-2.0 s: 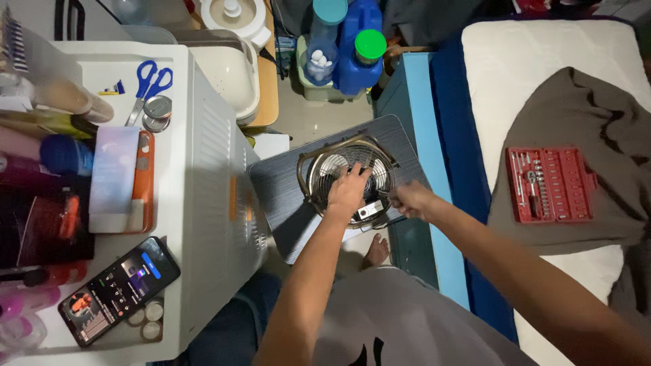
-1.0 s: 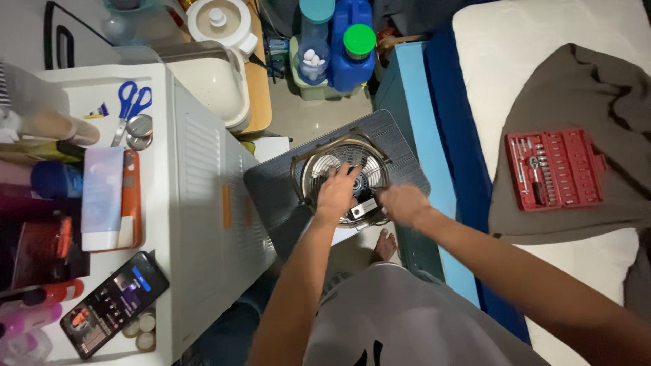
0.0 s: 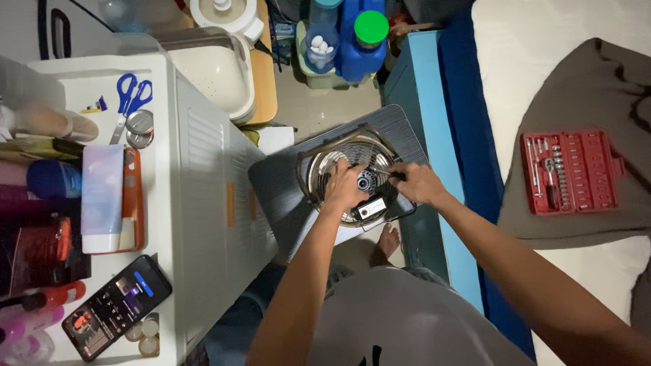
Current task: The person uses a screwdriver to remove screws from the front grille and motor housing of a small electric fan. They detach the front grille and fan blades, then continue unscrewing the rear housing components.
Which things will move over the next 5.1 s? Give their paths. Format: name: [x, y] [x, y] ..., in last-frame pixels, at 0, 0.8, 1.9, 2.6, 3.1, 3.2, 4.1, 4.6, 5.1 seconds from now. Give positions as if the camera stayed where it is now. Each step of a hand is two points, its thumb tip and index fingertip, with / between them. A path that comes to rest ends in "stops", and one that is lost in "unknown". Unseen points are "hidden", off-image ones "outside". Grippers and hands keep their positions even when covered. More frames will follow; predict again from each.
black-handled screwdriver: [394, 175] [383, 164] [368, 168] [378, 160] [377, 157] [377, 156] [380, 158] [388, 163] [362, 179]
left hand: [367, 199]/[366, 163] [365, 196]/[363, 165] [370, 196]/[362, 169] [360, 192]/[363, 165] [365, 191]/[366, 162] [366, 192]/[366, 162] [376, 192]/[361, 163] [359, 198]/[342, 171] [365, 197]/[348, 176]
right hand: [393, 181]/[389, 172] [389, 183]/[386, 173] [380, 182]/[383, 179] [383, 171]/[389, 169] [374, 161]/[388, 167] [377, 167]/[387, 165] [390, 167]/[391, 160] [388, 171]/[384, 160] [368, 182]/[368, 178]

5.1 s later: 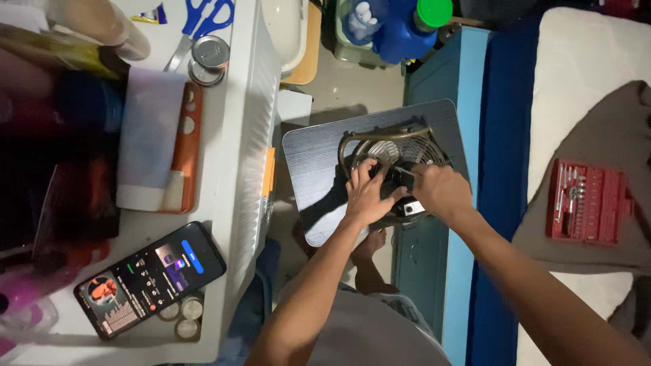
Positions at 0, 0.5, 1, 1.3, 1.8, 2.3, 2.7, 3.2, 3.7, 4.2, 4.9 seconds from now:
small metal electric fan: [394, 176] [392, 174] [394, 173] [392, 174] [394, 172] [395, 172] [395, 172] [396, 173] [402, 165] [396, 172] [422, 156]
black-handled screwdriver: [410, 174] [405, 172] [418, 172] [415, 171] [410, 176] [410, 174] [411, 171] [408, 168] [412, 166] [421, 171] [450, 158]
left hand: [406, 193]/[387, 166] [403, 193]/[391, 166] [399, 194]/[391, 169] [399, 195]/[390, 169] [397, 197]/[389, 169] [398, 196]/[388, 168] [397, 196]/[387, 166] [400, 195]/[391, 166] [401, 190]/[393, 160] [387, 186]/[352, 146] [404, 163]/[414, 136]
right hand: [419, 179]/[415, 175] [405, 187]/[416, 175] [423, 177]/[426, 172] [427, 182]/[425, 171] [420, 186]/[419, 175] [422, 191]/[420, 177] [422, 189]/[419, 170] [420, 179]/[419, 171] [424, 181]/[421, 170] [424, 177]/[426, 172] [448, 162]/[451, 164]

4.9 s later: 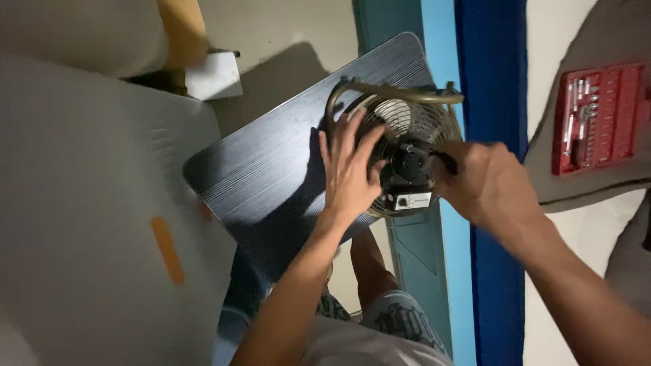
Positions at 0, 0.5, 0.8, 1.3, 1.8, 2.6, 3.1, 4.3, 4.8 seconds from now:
small metal electric fan: [399, 150] [396, 145] [395, 144] [397, 144] [397, 139] [394, 147] [396, 145] [397, 139] [403, 130]
black-handled screwdriver: [439, 158] [438, 146] [439, 144] [437, 147] [428, 147] [422, 147] [408, 148] [443, 171] [437, 173]
left hand: [376, 164]/[381, 126] [376, 164]/[387, 137] [372, 166]/[390, 139] [373, 167]/[393, 143] [371, 164]/[394, 135] [375, 159]/[375, 126] [379, 158]/[377, 123] [385, 162]/[383, 145] [414, 186]/[393, 162]
right hand: [438, 166]/[443, 163] [433, 153]/[439, 151] [433, 152]/[436, 147] [432, 156]/[433, 147] [426, 156]/[431, 151] [442, 160]/[443, 154] [433, 162]/[442, 154] [437, 173]/[432, 163] [434, 179]/[429, 166]

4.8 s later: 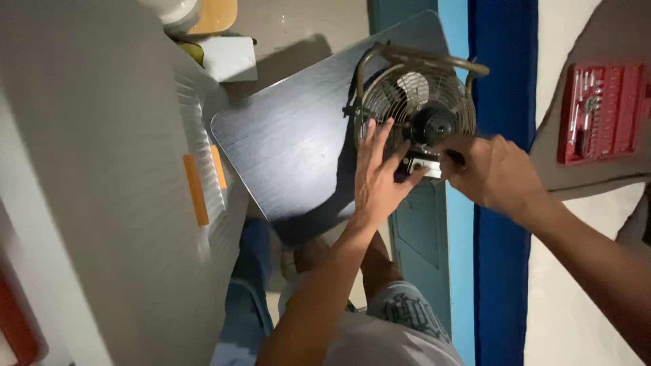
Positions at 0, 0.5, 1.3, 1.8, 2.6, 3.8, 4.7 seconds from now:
small metal electric fan: [417, 114] [415, 118] [414, 112] [407, 118] [413, 121] [423, 129] [465, 119]
black-handled screwdriver: [450, 156] [439, 156] [426, 156] [437, 162] [442, 164] [462, 157] [515, 166]
small metal screwdriver bit: hidden hidden hidden hidden hidden [431, 137] [501, 134]
left hand: [425, 170]/[406, 146] [426, 174]/[405, 151] [421, 174]/[405, 147] [425, 172]/[403, 145] [417, 170]/[402, 145] [408, 176]/[397, 151] [410, 177]/[386, 162]
right hand: [447, 161]/[441, 149] [446, 162]/[440, 160] [443, 176]/[448, 173] [425, 158]/[430, 166] [430, 160]/[433, 170] [460, 174]/[455, 159] [516, 163]/[499, 158]

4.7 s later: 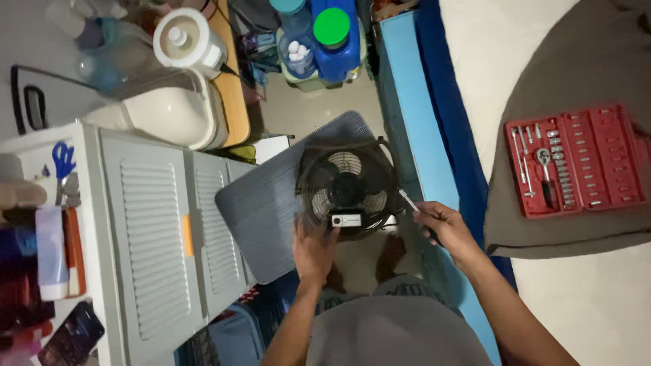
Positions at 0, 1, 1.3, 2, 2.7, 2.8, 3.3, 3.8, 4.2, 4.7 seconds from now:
small metal electric fan: [347, 188] [339, 189] [337, 189] [313, 174] [309, 183] [305, 183] [319, 182] [338, 138] stops
black-handled screwdriver: [421, 218] [421, 181] [394, 172] [385, 178] [369, 229] [375, 228] [444, 225] [478, 224] [522, 161] [552, 162]
small metal screwdriver bit: [403, 193] [421, 159] [389, 151] hidden hidden hidden [454, 198] [509, 191] [572, 119] [557, 74]
left hand: [336, 231]/[323, 220] [295, 193]/[273, 194] [295, 164]/[288, 176] [236, 150]/[256, 154] [264, 191]/[260, 168] [265, 193]/[257, 168] [275, 177]/[273, 156] [445, 202]/[453, 187] [553, 130]/[552, 145] [543, 80]/[536, 81]
right hand: [416, 215]/[411, 211] [402, 180]/[404, 182] [381, 174]/[387, 185] [372, 177]/[368, 171] [373, 242]/[361, 219] [383, 241]/[372, 217] [439, 215]/[434, 205] [487, 211]/[465, 211] [542, 153]/[519, 147] [561, 152]/[543, 152]

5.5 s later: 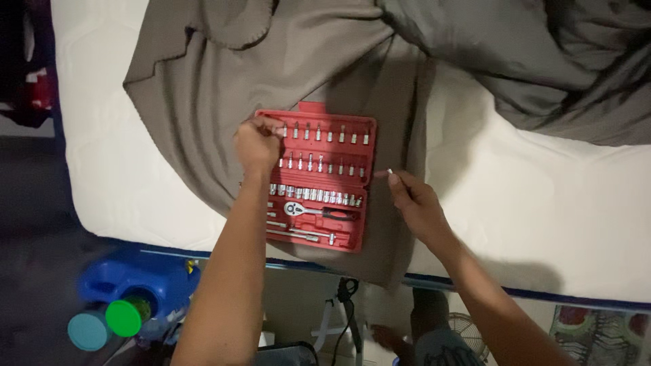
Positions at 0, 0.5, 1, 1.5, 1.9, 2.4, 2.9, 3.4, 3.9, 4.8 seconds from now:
black-handled screwdriver: [399, 183] [397, 182] [401, 187] [400, 188] [397, 187] [398, 187] [348, 231] outside outside outside
small metal screwdriver bit: [284, 131] [291, 124] [273, 117] [273, 117] [273, 117] [273, 117] hidden hidden hidden hidden
small chrome socket: [298, 193] [298, 193] hidden hidden hidden hidden [250, 263] outside outside hidden
left hand: [276, 134]/[276, 126] [294, 127]/[291, 116] [321, 195]/[316, 177] [304, 188]/[303, 172] [312, 189]/[314, 174] [319, 181]/[316, 176] [261, 256]/[232, 252] outside outside outside
right hand: [391, 177]/[377, 178] [391, 177]/[378, 177] [392, 181]/[379, 181] [391, 181]/[378, 183] [388, 181]/[375, 182] [390, 181]/[376, 182] [335, 214]/[322, 218] outside outside outside

